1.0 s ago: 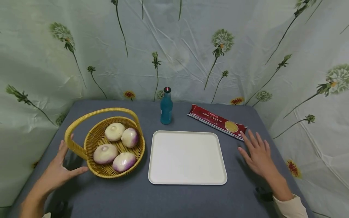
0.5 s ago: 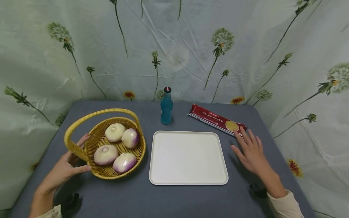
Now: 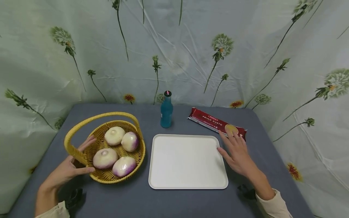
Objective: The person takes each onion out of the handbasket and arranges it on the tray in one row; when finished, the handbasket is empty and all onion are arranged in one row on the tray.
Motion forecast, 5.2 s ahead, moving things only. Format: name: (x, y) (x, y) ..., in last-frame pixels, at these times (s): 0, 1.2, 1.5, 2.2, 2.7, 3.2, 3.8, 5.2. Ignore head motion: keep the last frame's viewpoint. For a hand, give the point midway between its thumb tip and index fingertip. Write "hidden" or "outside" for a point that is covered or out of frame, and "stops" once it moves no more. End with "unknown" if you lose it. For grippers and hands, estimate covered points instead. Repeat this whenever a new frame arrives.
right hand: (217, 142) (185, 138) (176, 139) (153, 148) (135, 158) (121, 163) (116, 166) (115, 166)

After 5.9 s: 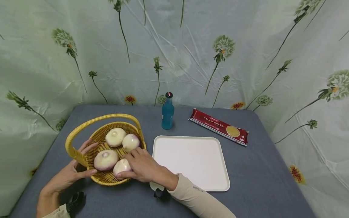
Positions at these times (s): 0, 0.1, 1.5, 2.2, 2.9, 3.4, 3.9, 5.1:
peeled white-purple onion: (124, 169) (124, 169) (137, 159) (150, 153) (157, 150) (162, 148) (165, 148) (165, 152)
right hand: (119, 168) (119, 168) (133, 158) (146, 152) (154, 149) (157, 147) (160, 147) (160, 152)

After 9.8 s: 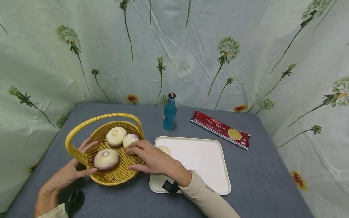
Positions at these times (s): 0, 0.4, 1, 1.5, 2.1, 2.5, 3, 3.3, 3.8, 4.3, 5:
peeled white-purple onion: (131, 143) (131, 143) (130, 143) (130, 144) (129, 144) (127, 148) (127, 153) (135, 152) (150, 148) (161, 146) (173, 145)
right hand: (125, 161) (118, 156) (120, 152) (122, 147) (121, 148) (118, 153) (120, 158) (127, 157) (144, 152) (155, 149) (167, 148)

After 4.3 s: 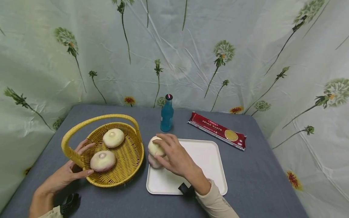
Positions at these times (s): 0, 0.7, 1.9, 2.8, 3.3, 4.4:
peeled white-purple onion: (158, 147) (170, 145) (177, 152) (177, 155) stops
right hand: (152, 150) (165, 149) (171, 153) stops

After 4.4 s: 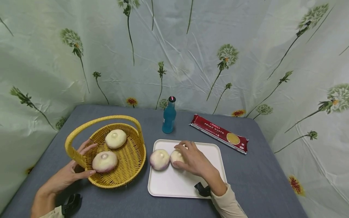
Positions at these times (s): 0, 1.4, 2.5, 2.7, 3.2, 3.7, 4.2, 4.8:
peeled white-purple onion: (105, 162) (105, 162) (105, 162) (105, 162) (104, 162) (105, 164) (108, 163) (114, 160)
right hand: (172, 157) (125, 170) (102, 163) (101, 162) (101, 163) (105, 166) (102, 164) (108, 162)

